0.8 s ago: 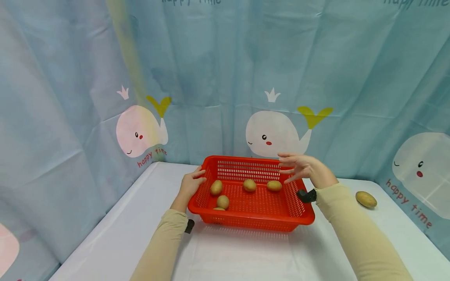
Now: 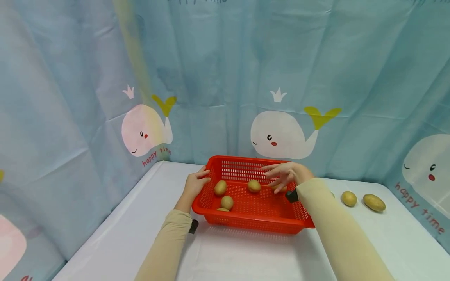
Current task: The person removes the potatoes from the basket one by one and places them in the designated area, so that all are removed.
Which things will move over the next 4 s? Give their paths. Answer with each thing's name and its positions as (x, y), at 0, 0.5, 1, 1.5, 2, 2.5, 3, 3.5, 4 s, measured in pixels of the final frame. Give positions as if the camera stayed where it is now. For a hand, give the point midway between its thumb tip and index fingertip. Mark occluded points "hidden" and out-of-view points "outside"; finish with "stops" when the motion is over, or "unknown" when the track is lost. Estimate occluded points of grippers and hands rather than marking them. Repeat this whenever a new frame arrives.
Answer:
oval yellow potato: (254, 187) (254, 187) (254, 186) (254, 186) (259, 187) (266, 180) (277, 173) (293, 173) (314, 173)
right hand: (261, 172) (254, 182) (250, 184) (250, 186) (254, 186) (260, 180) (271, 174) (287, 173) (309, 172)

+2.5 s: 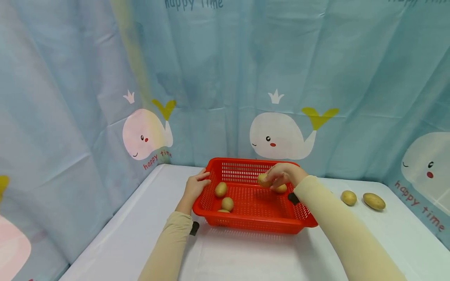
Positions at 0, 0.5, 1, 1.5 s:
oval yellow potato: (265, 180) (275, 174) (291, 173) (312, 173)
right hand: (260, 181) (270, 175) (286, 173) (307, 172)

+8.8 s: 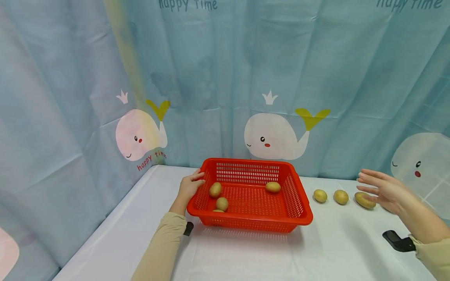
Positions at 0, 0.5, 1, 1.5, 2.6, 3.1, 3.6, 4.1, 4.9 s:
right hand: (358, 173) (335, 167) (314, 166) (295, 170) (258, 183) (241, 185) (230, 191) (219, 202) (223, 208)

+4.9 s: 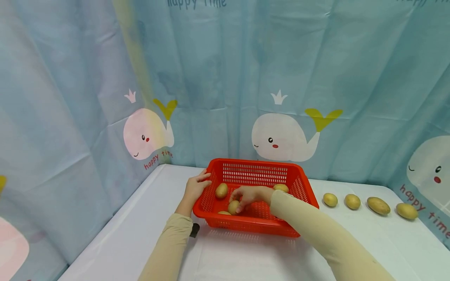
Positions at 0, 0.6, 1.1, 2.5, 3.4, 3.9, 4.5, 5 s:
rounded yellow potato: (234, 207) (251, 197) (267, 192) (308, 196) (337, 203) (342, 213) (343, 222) (343, 223)
right hand: (229, 210) (244, 199) (261, 193) (301, 196) (333, 203) (340, 213) (341, 222) (342, 223)

